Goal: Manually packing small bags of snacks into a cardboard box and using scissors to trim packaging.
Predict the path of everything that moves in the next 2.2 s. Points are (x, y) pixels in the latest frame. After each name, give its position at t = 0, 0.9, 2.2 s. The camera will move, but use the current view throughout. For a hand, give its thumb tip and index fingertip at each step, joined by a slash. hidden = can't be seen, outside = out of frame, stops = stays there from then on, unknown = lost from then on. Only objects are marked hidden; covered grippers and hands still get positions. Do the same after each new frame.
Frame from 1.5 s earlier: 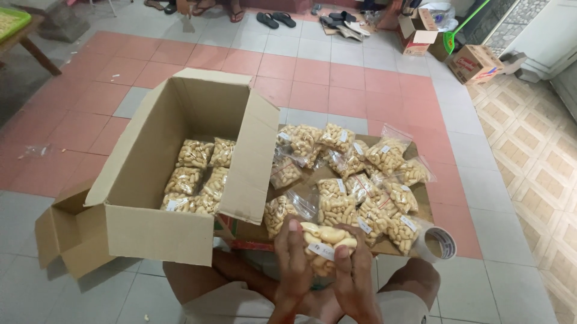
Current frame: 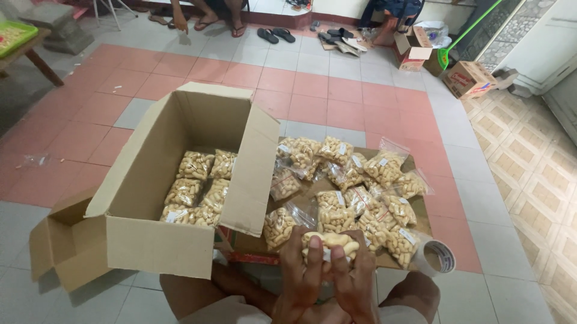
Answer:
left hand: (314, 241)/(318, 239) (331, 242)/(320, 242) (330, 246)/(327, 241)
right hand: (337, 248)/(335, 245) (365, 260)/(340, 236) (351, 234)/(334, 249)

